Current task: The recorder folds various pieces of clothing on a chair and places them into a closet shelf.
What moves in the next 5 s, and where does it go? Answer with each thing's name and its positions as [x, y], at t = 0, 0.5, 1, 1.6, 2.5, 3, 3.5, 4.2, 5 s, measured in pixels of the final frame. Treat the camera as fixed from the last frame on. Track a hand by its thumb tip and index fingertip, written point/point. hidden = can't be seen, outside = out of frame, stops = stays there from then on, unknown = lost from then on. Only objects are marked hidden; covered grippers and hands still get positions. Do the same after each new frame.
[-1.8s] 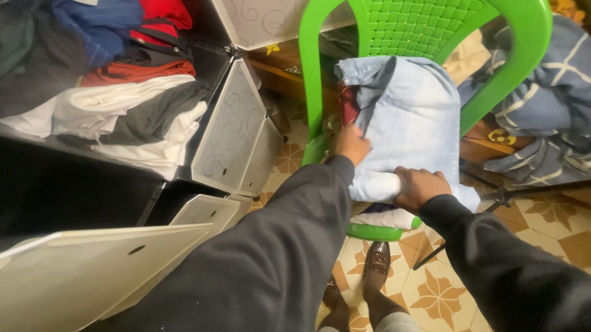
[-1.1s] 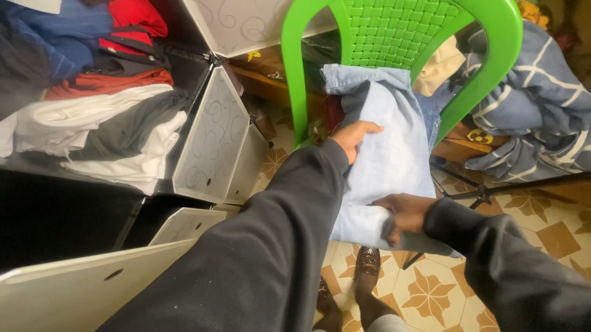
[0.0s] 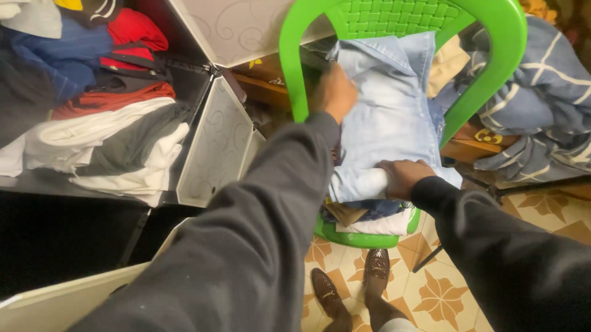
light blue jeans: [388, 120] [384, 115] [384, 115] [382, 116] [377, 120] [378, 130] [381, 136] [382, 132] [378, 126]
left hand: [350, 77]/[342, 74] [380, 167]/[382, 158] [377, 187]/[376, 117] [361, 178]/[368, 163] [360, 181]/[365, 164] [367, 186]/[369, 176] [368, 188]/[372, 180] [360, 189]/[365, 185] [363, 176]/[370, 161]
right hand: [390, 194]/[377, 172] [387, 190]/[375, 172] [385, 183]/[375, 168] [378, 190]/[373, 161] [366, 200]/[376, 167] [382, 174]/[372, 171] [416, 98]/[414, 98] [383, 180]/[381, 169] [384, 187]/[379, 171]

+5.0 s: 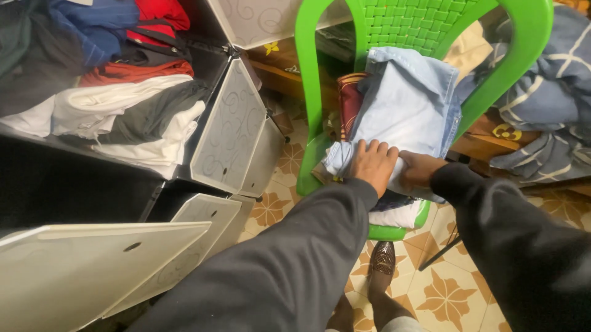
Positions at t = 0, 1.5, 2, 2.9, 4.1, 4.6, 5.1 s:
light blue jeans: [402, 120] [405, 139] [414, 140] [406, 134] [405, 126] [408, 122] [408, 116]
left hand: [384, 169]/[392, 154] [378, 111]/[360, 103] [406, 88]/[402, 86] [397, 192]/[402, 172] [403, 186]/[405, 152] [390, 169]/[400, 141] [398, 160]/[406, 122]
right hand: [404, 181]/[399, 166] [413, 208]/[401, 182] [406, 209]/[395, 187] [416, 204]/[403, 183] [439, 158]/[442, 154] [449, 148]/[446, 139] [452, 147]/[451, 135]

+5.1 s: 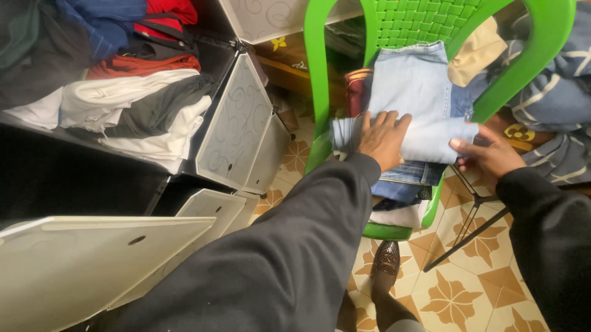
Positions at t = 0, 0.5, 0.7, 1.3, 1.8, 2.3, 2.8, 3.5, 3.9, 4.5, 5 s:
light blue jeans: [411, 113] [413, 113] [413, 114] [411, 124] [394, 121] [390, 114] [393, 135] [389, 185] [421, 274] outside [400, 276]
left hand: [400, 157]/[409, 119] [404, 151]/[414, 103] [396, 131]/[410, 103] [418, 149]/[413, 114] [407, 150]/[413, 105] [405, 146]/[399, 103] [392, 119]/[368, 140] [365, 137]/[391, 135] [422, 232]/[437, 201] [437, 279]/[477, 240] [440, 216]/[460, 178]
right hand: [455, 145]/[454, 133] [462, 133]/[456, 142] [452, 126]/[455, 115] [458, 132]/[456, 123] [442, 123]/[436, 125] [409, 146]/[421, 107] [412, 144]/[406, 152] [446, 188]/[419, 190] [501, 161]/[491, 158] outside [487, 180]/[470, 138]

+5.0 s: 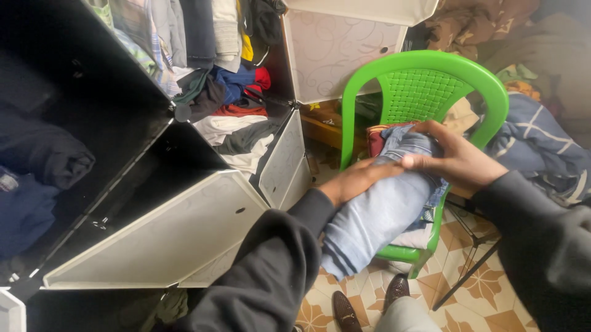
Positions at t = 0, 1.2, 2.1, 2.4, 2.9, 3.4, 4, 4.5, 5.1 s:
light blue jeans: [383, 205] [407, 183] [409, 162] [393, 167] [380, 142] [277, 185] [65, 211] [62, 170] [23, 127]
left hand: [397, 165]/[410, 160] [356, 104]/[350, 114] [409, 135]/[388, 133] [383, 140]/[393, 144] [389, 184]/[343, 140] [273, 185]/[278, 157] [9, 199]/[48, 199] [8, 177]/[29, 168] [22, 120]/[1, 131]
right hand: [412, 147]/[409, 138] [413, 127]/[391, 131] [432, 120]/[413, 119] [428, 123]/[416, 119] [376, 121]/[366, 117] [255, 114]/[241, 120] [73, 258]/[58, 170] [65, 159]/[60, 164] [46, 138]/[30, 116]

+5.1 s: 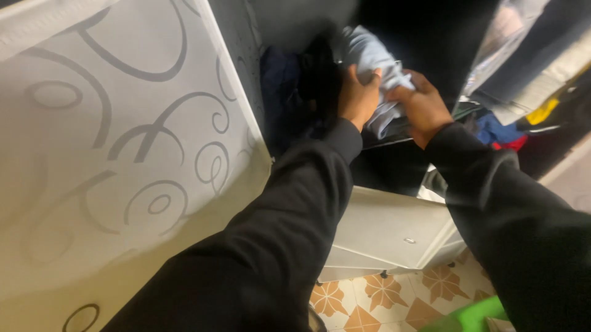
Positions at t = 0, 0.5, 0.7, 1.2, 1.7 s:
light blue jeans: [377, 74] [359, 72] [363, 72] [360, 78] [353, 74]
dark gray rolled garment: [323, 78] [316, 64] [321, 70] [321, 78] [315, 77]
left hand: [380, 69]/[354, 63] [344, 95]/[344, 86] [337, 109]/[340, 94] [337, 124]/[340, 112] [335, 125]/[331, 109]
right hand: [390, 94]/[392, 71] [374, 71]/[376, 70] [383, 75]/[393, 66] [375, 103]/[381, 87] [388, 99]/[380, 93]

